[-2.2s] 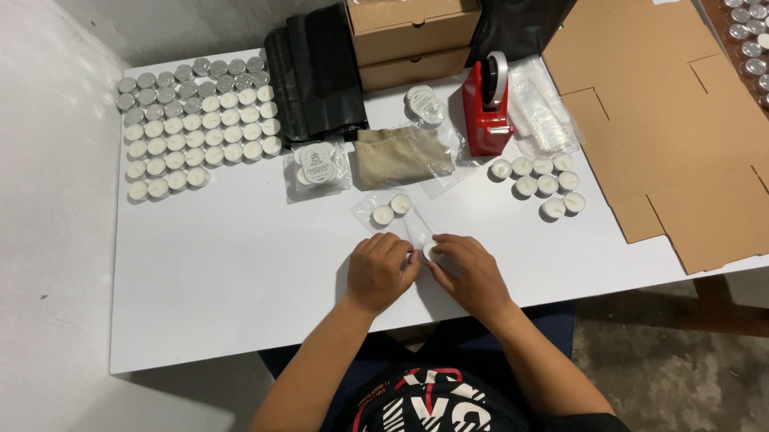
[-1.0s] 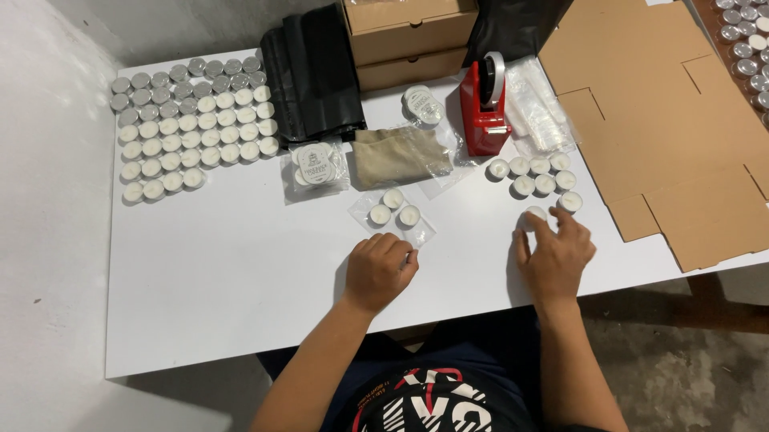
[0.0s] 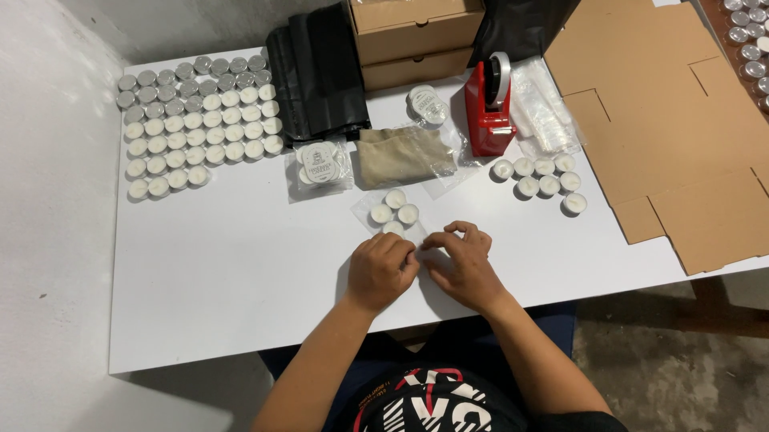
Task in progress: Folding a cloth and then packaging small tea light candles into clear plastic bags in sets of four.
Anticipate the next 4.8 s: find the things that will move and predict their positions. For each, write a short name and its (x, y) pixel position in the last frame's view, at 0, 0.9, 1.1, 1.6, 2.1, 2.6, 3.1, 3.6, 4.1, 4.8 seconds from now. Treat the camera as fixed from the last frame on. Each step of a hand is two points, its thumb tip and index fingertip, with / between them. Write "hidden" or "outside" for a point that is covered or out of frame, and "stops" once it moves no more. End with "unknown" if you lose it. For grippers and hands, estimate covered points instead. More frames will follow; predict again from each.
white printed paper label: hidden hidden hidden (428, 88) (428, 216) (444, 264) (425, 271) (425, 260) (420, 256) (402, 227)
left hand: (408, 251)/(410, 253) (395, 261)/(398, 262) (395, 261)/(397, 263) (395, 263)/(392, 263) (397, 259)/(394, 259) (398, 253)/(396, 255) stops
right hand: (429, 264)/(424, 247) (429, 104)/(442, 103) (424, 104)/(444, 95) (434, 82)/(440, 95) (437, 214)/(415, 179) (445, 252)/(434, 236) (423, 276)/(433, 243) (434, 272)/(426, 248) (429, 250)/(437, 253) (424, 263)/(412, 246)

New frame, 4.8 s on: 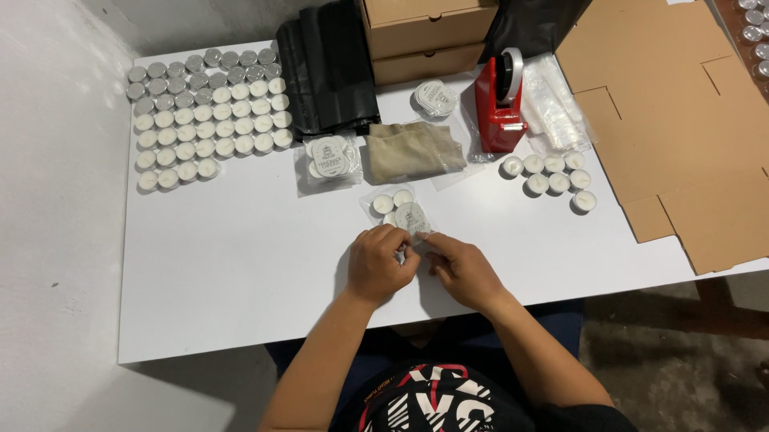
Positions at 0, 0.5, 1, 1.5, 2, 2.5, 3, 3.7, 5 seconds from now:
clear plastic bag with tea lights: (398, 216) (404, 221) (414, 222) (415, 222) (417, 220) (417, 218) (420, 217) (425, 218) (421, 251)
white printed paper label: (410, 220) (415, 223) (419, 220) (418, 219) (419, 215) (417, 214) (420, 211) (425, 211) hidden
left hand: (403, 247)/(408, 247) (411, 255)/(415, 256) (415, 265)/(419, 266) (414, 247)/(403, 238) (410, 238)/(394, 214) (412, 240)/(396, 219) (403, 239)/(404, 215) (412, 276)/(415, 219) (411, 233)/(398, 220)
right hand: (431, 256)/(419, 239) (438, 250)/(443, 230) (441, 246)/(443, 230) (446, 251)/(445, 225) (453, 241)/(444, 214) (448, 236)/(447, 220) (453, 244)/(441, 208) (470, 263)/(445, 215) (432, 237)/(433, 216)

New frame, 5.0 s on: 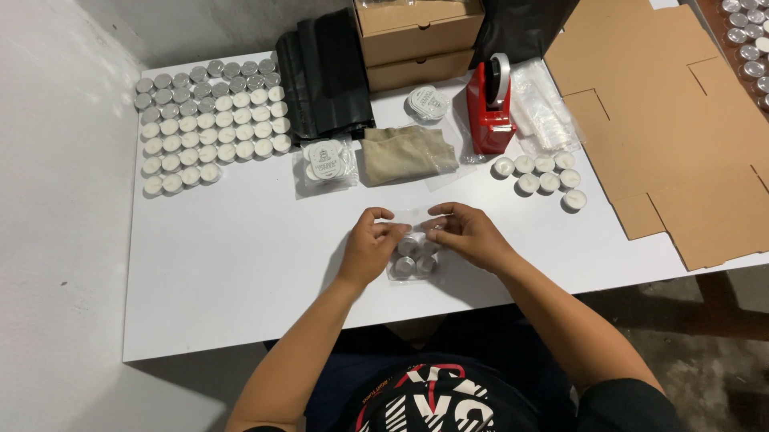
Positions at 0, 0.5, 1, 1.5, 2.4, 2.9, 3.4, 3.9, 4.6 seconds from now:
left hand: (404, 231)/(392, 219) (402, 237)/(400, 218) (396, 232)/(401, 226) (389, 244)/(393, 244) (420, 287)/(418, 252) stops
right hand: (425, 236)/(426, 216) (430, 231)/(431, 221) (439, 229)/(436, 222) (443, 244)/(439, 245) (435, 236)/(434, 240) (519, 121)/(518, 110) (503, 106)/(504, 119) (513, 114)/(510, 125) (503, 137)/(501, 147)

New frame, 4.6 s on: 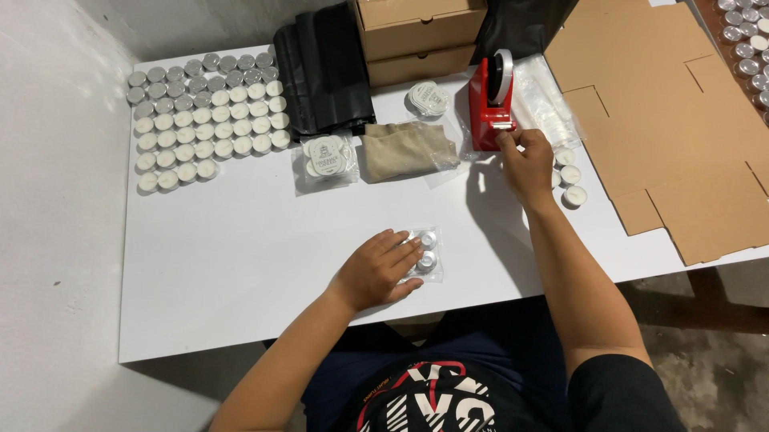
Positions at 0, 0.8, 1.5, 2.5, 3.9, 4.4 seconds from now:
piece of clear tape: (501, 136) (426, 241) (418, 246) (425, 247) hidden hidden
left hand: (423, 283)/(422, 252) (423, 282)/(418, 254) (418, 280)/(414, 256) (422, 281)/(417, 256) (416, 287)/(405, 270) (419, 283)/(419, 260)
right hand: (505, 134)/(503, 144) (435, 240)/(432, 239) (426, 241)/(434, 252) (441, 243)/(438, 251) (426, 242)/(439, 248) (437, 252)/(462, 256)

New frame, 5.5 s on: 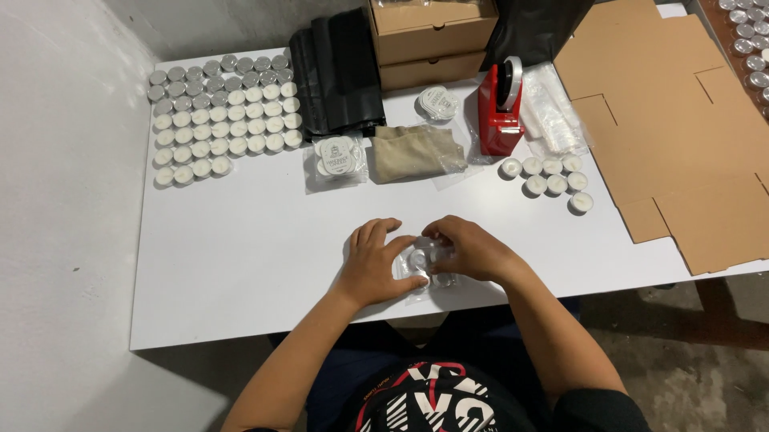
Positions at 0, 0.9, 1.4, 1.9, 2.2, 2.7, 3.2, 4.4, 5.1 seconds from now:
clear plastic bag with tea lights: (424, 264) (350, 219) (343, 209) (333, 201) (338, 204) stops
white printed paper label: hidden (352, 215) (343, 204) (334, 195) (340, 202) stops
empty clear plastic bag: (455, 164) (455, 164) (455, 164) (455, 164) (455, 164) (457, 164) (442, 231) (436, 214) (442, 215)
left hand: (427, 281)/(411, 241) (328, 230)/(343, 215) (353, 232)/(361, 220) (360, 229)/(358, 219) (400, 245)/(399, 235) (434, 230)/(434, 217) (423, 219)/(426, 206) (459, 254)/(441, 237) (451, 247)/(445, 245)
right hand: (433, 272)/(429, 237) (446, 264)/(440, 235) (440, 264)/(438, 238) (437, 261)/(437, 238) (508, 191)/(506, 182) (479, 174)/(478, 170) (478, 224)/(475, 216) (459, 230)/(462, 250) (581, 215)/(592, 202)

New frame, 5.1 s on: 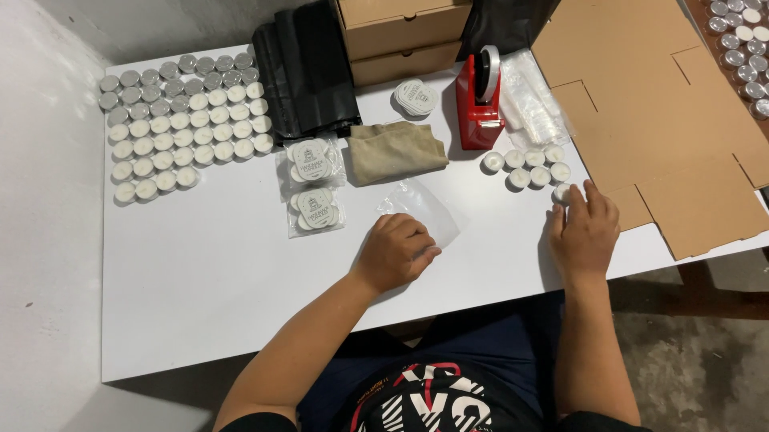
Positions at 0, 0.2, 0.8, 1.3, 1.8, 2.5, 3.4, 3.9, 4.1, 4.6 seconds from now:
white tea light candle: (564, 193) (548, 211) (481, 232) (475, 239) (461, 236) (458, 233) (461, 237) (454, 247) (453, 242) (452, 235)
right hand: (563, 207)/(574, 193) (542, 213)/(555, 212) (482, 235)/(479, 222) (467, 246)/(472, 231) (455, 245)/(466, 235) (455, 242)/(465, 232) (456, 244)/(464, 236) (446, 254)/(456, 242) (446, 250)/(457, 239) (451, 247)/(465, 236)

